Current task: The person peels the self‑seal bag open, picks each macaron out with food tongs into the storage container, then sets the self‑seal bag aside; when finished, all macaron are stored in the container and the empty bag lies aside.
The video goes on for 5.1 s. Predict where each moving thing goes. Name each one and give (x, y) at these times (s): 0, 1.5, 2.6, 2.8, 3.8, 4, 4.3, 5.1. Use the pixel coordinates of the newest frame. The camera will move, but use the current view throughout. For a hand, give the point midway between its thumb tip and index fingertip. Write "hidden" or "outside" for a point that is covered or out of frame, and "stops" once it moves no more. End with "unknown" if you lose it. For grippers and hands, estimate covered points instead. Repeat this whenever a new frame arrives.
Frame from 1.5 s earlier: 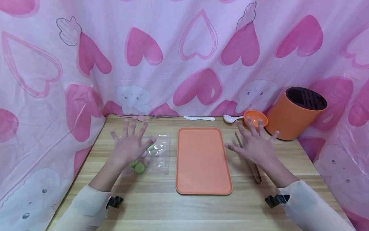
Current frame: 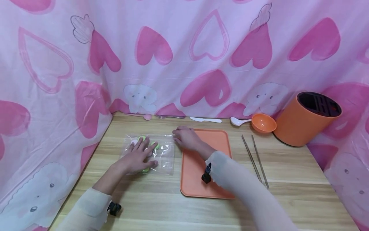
right hand: (173, 137) (171, 143) (171, 149) (175, 150) (171, 161) (170, 165) (173, 173) (173, 183)

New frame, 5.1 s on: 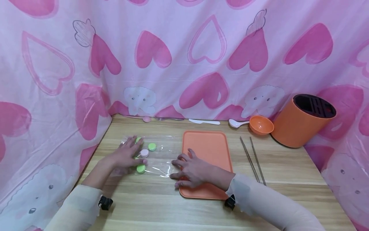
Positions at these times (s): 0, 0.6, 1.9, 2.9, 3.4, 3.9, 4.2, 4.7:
metal food tongs: (253, 162) (253, 162) (253, 162) (254, 162) (255, 162) (256, 159) (252, 154) (235, 150)
left hand: (144, 150) (129, 153) stops
right hand: (172, 184) (173, 184) (184, 169) (248, 150) (255, 164) (256, 160) (253, 153) (235, 153)

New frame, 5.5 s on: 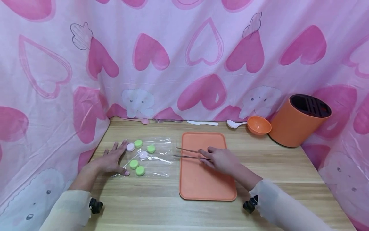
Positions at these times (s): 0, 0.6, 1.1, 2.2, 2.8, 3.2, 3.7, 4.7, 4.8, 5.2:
metal food tongs: (202, 156) (192, 155) (181, 152) (179, 151) (191, 148) (204, 145) (215, 146) (212, 146) (207, 149) (198, 152)
green macaron: (151, 149) (151, 149) (151, 149) (152, 148) (164, 143) (179, 140) (190, 140) stops
right hand: (201, 158) (189, 158) (180, 157) (178, 156) (189, 150) (203, 148) (214, 149) (211, 150) (206, 152) (198, 156)

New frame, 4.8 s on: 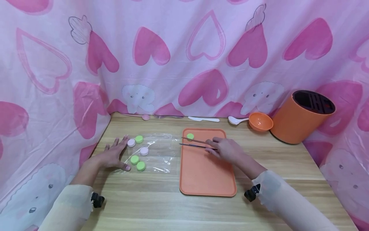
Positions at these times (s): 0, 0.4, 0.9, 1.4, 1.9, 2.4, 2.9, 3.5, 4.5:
metal food tongs: (208, 146) (199, 149) (188, 151) (178, 151) (172, 151) (170, 151) (173, 150) (191, 146) (219, 140)
pink macaron: (144, 151) (144, 151) (144, 151) (144, 151) (144, 151) (144, 151) (147, 149) (163, 144) (192, 134)
right hand: (207, 148) (198, 152) (187, 155) (179, 154) (174, 155) (171, 155) (173, 154) (189, 148) (219, 143)

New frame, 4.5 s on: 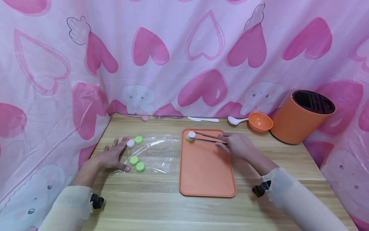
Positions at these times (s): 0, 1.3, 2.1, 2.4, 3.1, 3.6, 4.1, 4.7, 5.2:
metal food tongs: (218, 140) (222, 143) (222, 141) (212, 143) (193, 148) (184, 152) (176, 157) (170, 160) (170, 159)
right hand: (218, 143) (223, 147) (222, 144) (212, 146) (193, 152) (184, 157) (177, 161) (172, 164) (173, 163)

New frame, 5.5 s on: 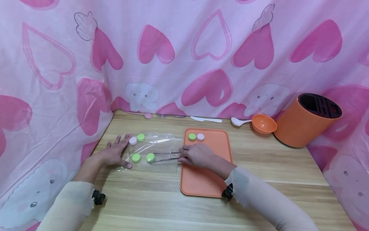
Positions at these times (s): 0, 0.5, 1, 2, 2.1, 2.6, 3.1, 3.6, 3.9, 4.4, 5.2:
metal food tongs: (179, 156) (194, 149) (206, 143) (233, 142) (234, 143) (234, 145) (234, 145) (229, 141) (217, 143) (203, 147) (183, 152)
green macaron: (150, 158) (165, 149) (179, 140) (209, 135) stops
right hand: (181, 160) (194, 153) (207, 146) (236, 146) (237, 146) (236, 150) (236, 150) (230, 145) (218, 147) (204, 150) (183, 157)

